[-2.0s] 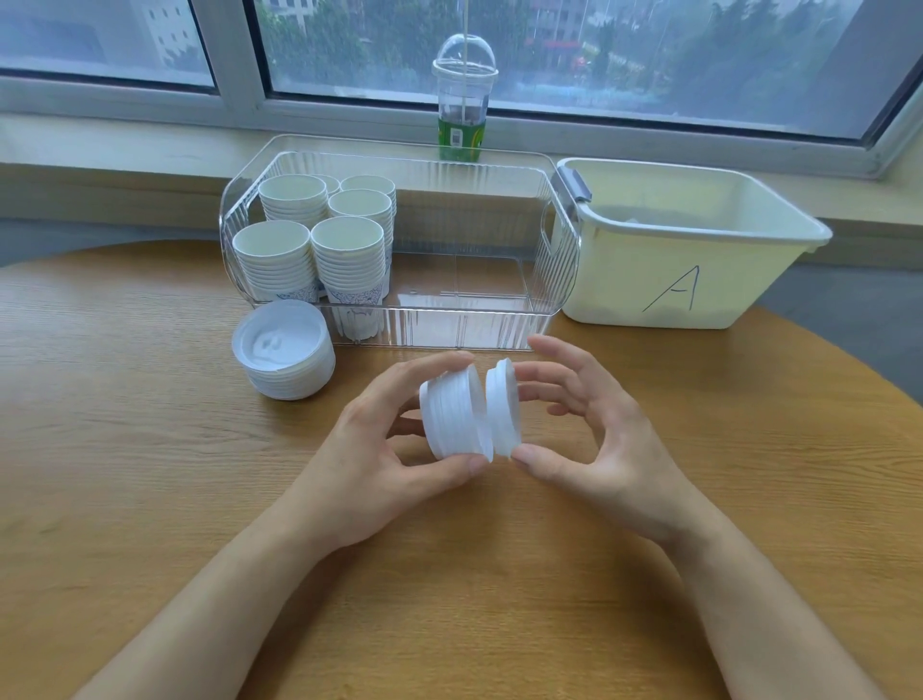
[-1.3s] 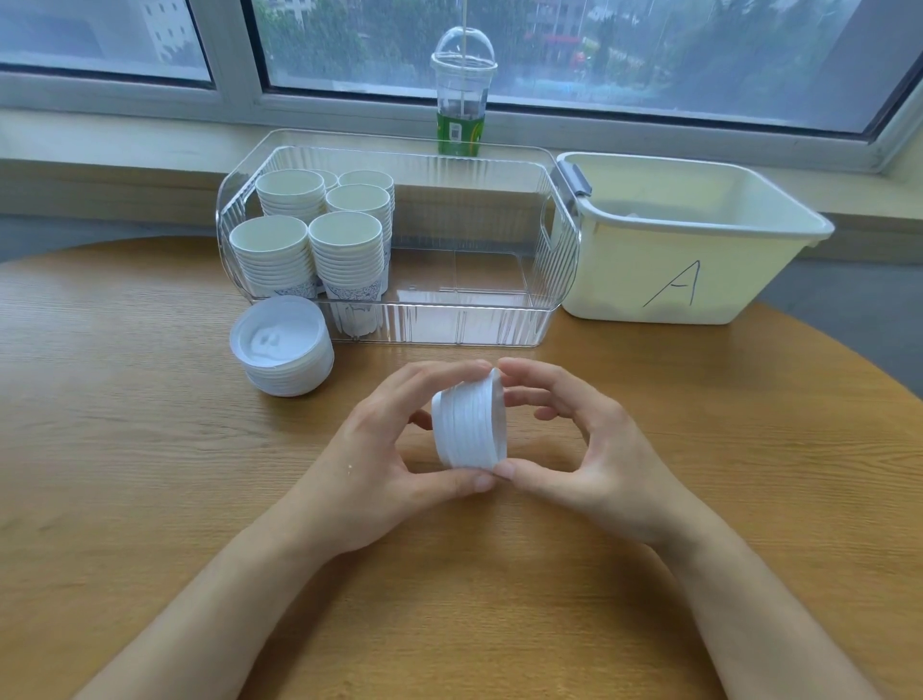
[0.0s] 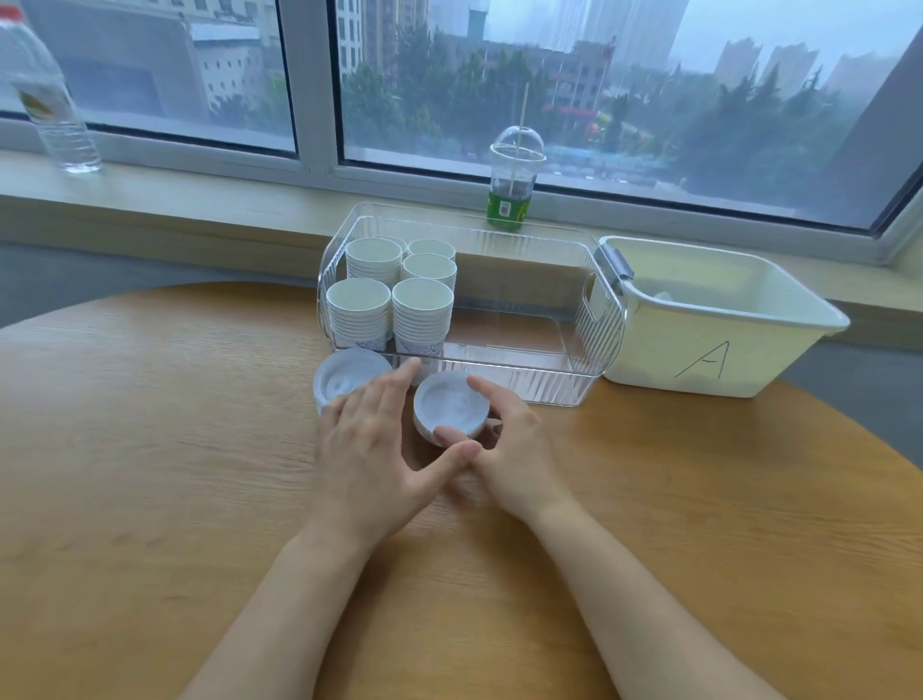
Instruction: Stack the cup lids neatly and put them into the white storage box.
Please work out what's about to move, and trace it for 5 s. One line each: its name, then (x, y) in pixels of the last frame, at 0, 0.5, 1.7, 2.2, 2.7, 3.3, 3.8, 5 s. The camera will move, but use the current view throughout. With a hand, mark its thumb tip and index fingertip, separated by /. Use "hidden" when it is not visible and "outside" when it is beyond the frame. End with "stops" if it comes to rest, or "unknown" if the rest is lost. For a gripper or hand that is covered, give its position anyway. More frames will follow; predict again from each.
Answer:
white storage box marked A: (714, 319) (714, 319) (765, 373) (807, 521) (638, 614) (548, 643) stops
left hand: (469, 441)/(411, 366) (477, 420)/(453, 371) (732, 431)/(709, 377) (821, 584)/(748, 555) outside outside (475, 537)/(491, 503) (502, 675)/(507, 476)
right hand: (436, 431)/(467, 375) (482, 411)/(502, 359) (763, 382)/(750, 381) (810, 578)/(774, 566) outside outside/(558, 565) (531, 696)/(489, 509) (431, 546)/(434, 460)

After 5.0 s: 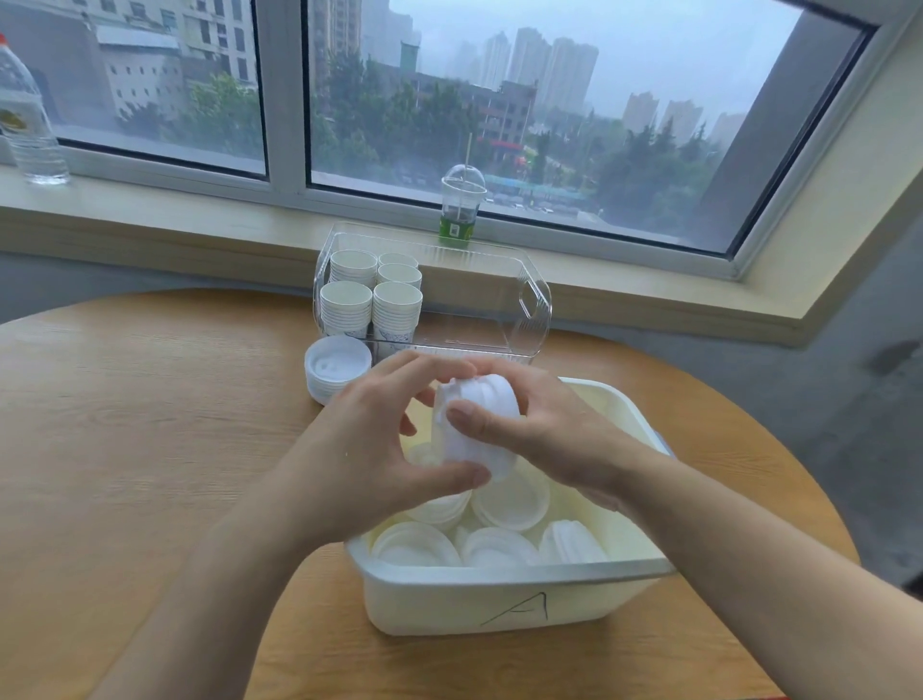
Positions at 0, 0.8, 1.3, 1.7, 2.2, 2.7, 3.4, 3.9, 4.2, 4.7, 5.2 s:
stack of white cup lids: (476, 423) (442, 389) (457, 382) (443, 391) (376, 403) (375, 415) (385, 408) (402, 410) (406, 415) (406, 419) (387, 415)
white cup lid: (511, 498) (511, 498) (511, 498) (511, 498) (511, 498) (501, 499) (506, 476) (477, 398) (470, 404) (466, 407) hidden
left hand: (488, 477)/(484, 376) (475, 460)/(468, 335) (487, 466)/(476, 324) (488, 471)/(484, 330) (467, 445)/(454, 331) (467, 452)/(457, 337) (465, 452)/(455, 338) (464, 462)/(463, 349) (465, 469)/(469, 354) (465, 466)/(469, 353) (458, 459)/(454, 356)
right hand: (446, 411)/(438, 377) (464, 419)/(441, 356) (472, 448)/(476, 337) (461, 450)/(466, 350) (467, 432)/(465, 382) (511, 535)/(482, 459) (499, 496)/(485, 406) (488, 440)/(487, 339) (474, 453)/(467, 356) (468, 450)/(459, 362) (474, 458)/(468, 372)

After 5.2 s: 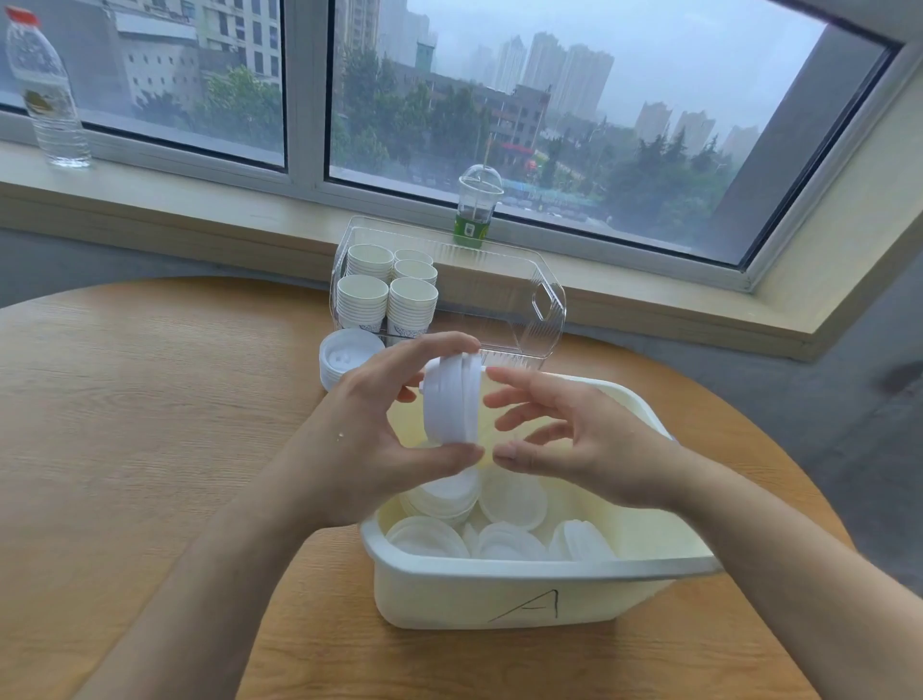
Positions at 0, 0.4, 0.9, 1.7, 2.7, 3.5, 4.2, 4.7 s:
stack of white cup lids: (451, 398) (456, 401) (459, 399) (459, 401) (460, 401) (383, 346) (417, 369) (429, 380)
white cup lid: (512, 497) (512, 497) (514, 494) (519, 512) (483, 399) hidden hidden hidden
white cup lid: (444, 488) (444, 488) (444, 488) (444, 488) (444, 488) (444, 488) (447, 494) (464, 458)
left hand: (477, 455)/(479, 352) (480, 460)/(482, 354) (481, 460)/(485, 352) (480, 463)/(485, 353) (492, 465)/(498, 347) (419, 404)/(411, 289) (448, 429)/(449, 309) (464, 440)/(462, 322)
right hand: (494, 455)/(487, 370) (534, 537)/(511, 462) (542, 493)/(537, 494) (505, 549)/(507, 494) (491, 463)/(488, 341) (459, 485)/(442, 403) (458, 516)/(453, 445) (474, 470)/(494, 454)

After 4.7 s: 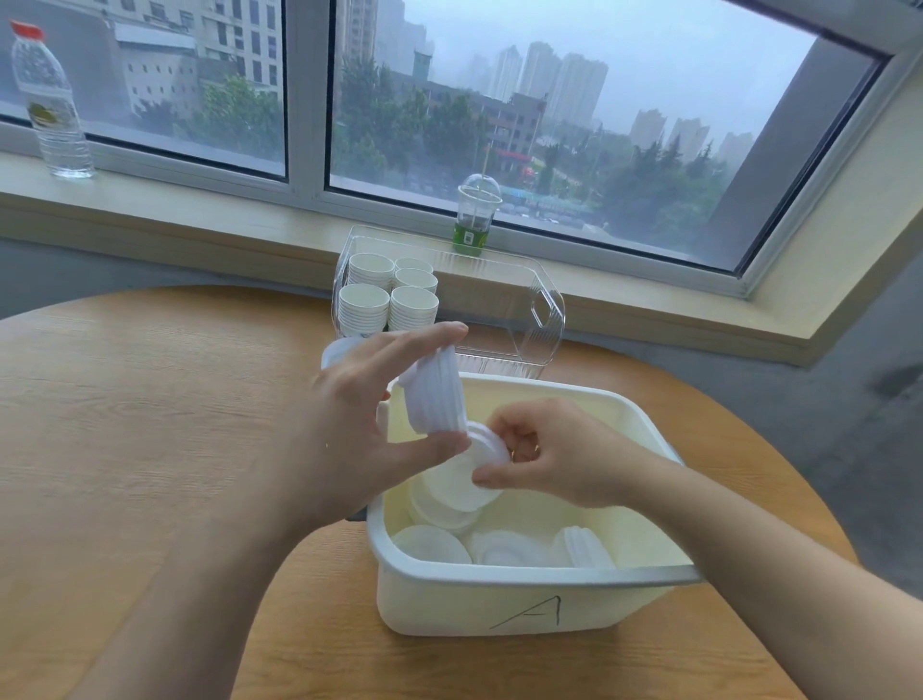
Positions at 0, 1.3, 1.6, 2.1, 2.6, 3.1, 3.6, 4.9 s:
stack of white cup lids: (433, 390) (444, 406) (453, 408) (460, 410) (436, 404) (411, 383) (412, 382) (445, 396)
white cup lid: (467, 466) (473, 405) (483, 404) (489, 408) hidden hidden hidden hidden
white cup lid: (441, 507) (441, 507) (441, 507) (441, 507) (441, 507) (442, 488) (473, 465) (470, 396)
left hand: (467, 449)/(465, 333) (488, 462)/(479, 351) (487, 464)/(485, 356) (492, 483)/(492, 350) (476, 463)/(477, 347) (450, 436)/(439, 323) (448, 436)/(444, 326) (485, 458)/(492, 337)
right hand: (477, 478)/(496, 462) (481, 440)/(484, 400) (481, 452)/(484, 350) (498, 465)/(489, 350) (469, 453)/(468, 348) (425, 521)/(434, 448) (473, 501)/(457, 415) (476, 453)/(472, 333)

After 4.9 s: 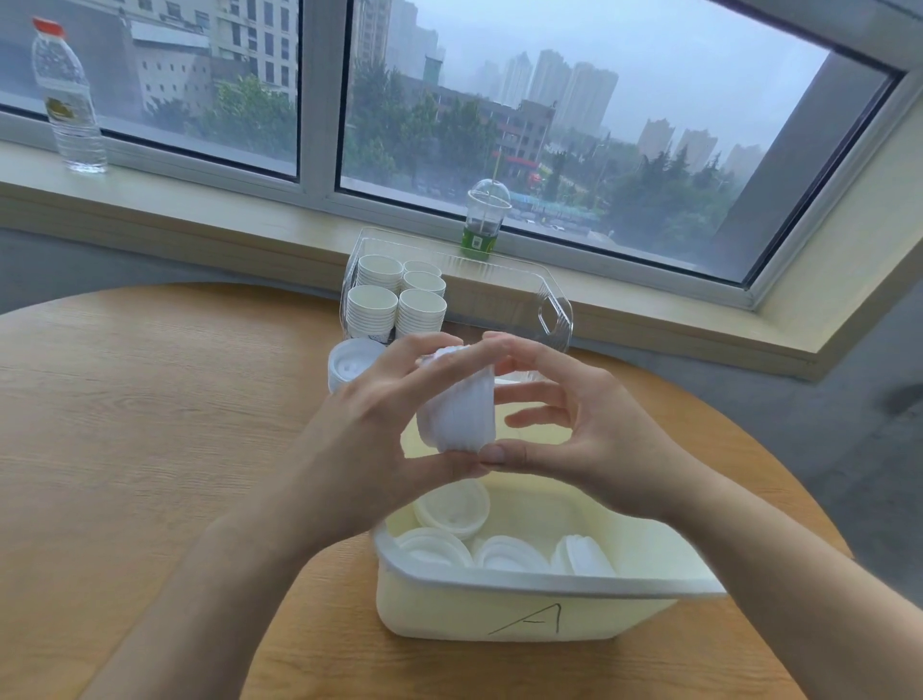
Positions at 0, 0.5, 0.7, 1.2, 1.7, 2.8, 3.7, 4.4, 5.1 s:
stack of white cup lids: (456, 401) (416, 372) (423, 378) (420, 377) (433, 380) (458, 396) (431, 372) (435, 377) (443, 386)
white cup lid: (453, 505) (453, 505) (446, 496) (456, 479) (519, 379) (494, 395) hidden hidden hidden
white cup lid: hidden hidden hidden hidden (449, 496) (449, 496) (445, 490) (461, 505) (515, 516)
left hand: (494, 465)/(505, 344) (443, 421)/(447, 317) (449, 432)/(455, 321) (452, 429)/(455, 318) (460, 434)/(463, 320) (489, 459)/(500, 338) (454, 428)/(460, 312) (457, 434)/(463, 318) (468, 444)/(476, 330)
right hand: (486, 459)/(484, 339) (457, 513)/(450, 445) (428, 512)/(448, 458) (439, 497)/(455, 439) (524, 414)/(532, 338) (492, 447)/(491, 330) (447, 531)/(424, 512) (477, 511)/(444, 500) (491, 515)/(491, 466)

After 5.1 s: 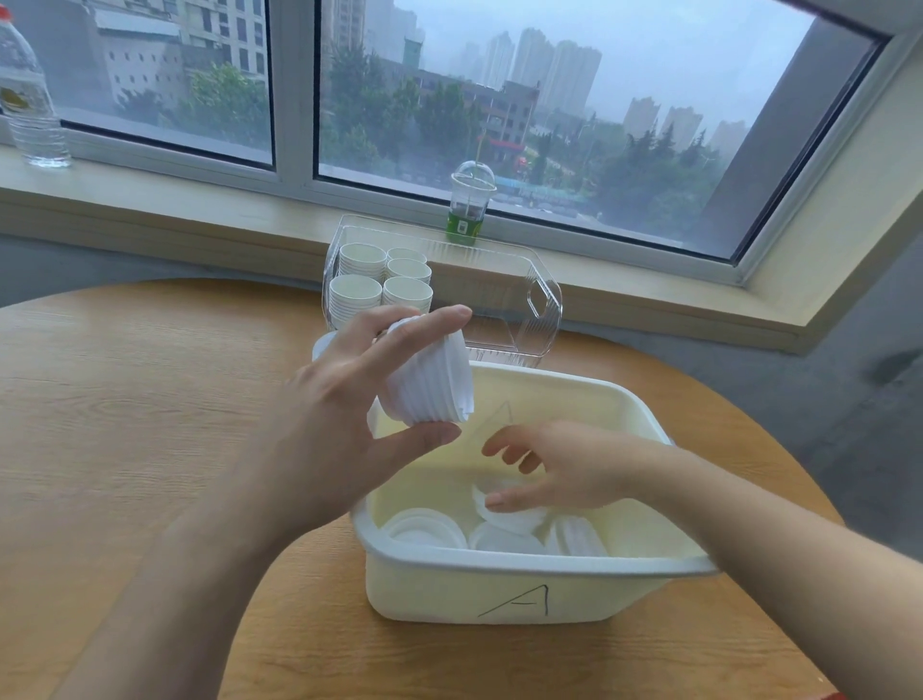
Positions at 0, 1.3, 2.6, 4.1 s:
white cup lid: (509, 504) (448, 488) (456, 498) (445, 367)
right hand: (484, 504)/(483, 454) (515, 446)/(505, 385) (462, 535)/(440, 467) (462, 392)/(450, 373)

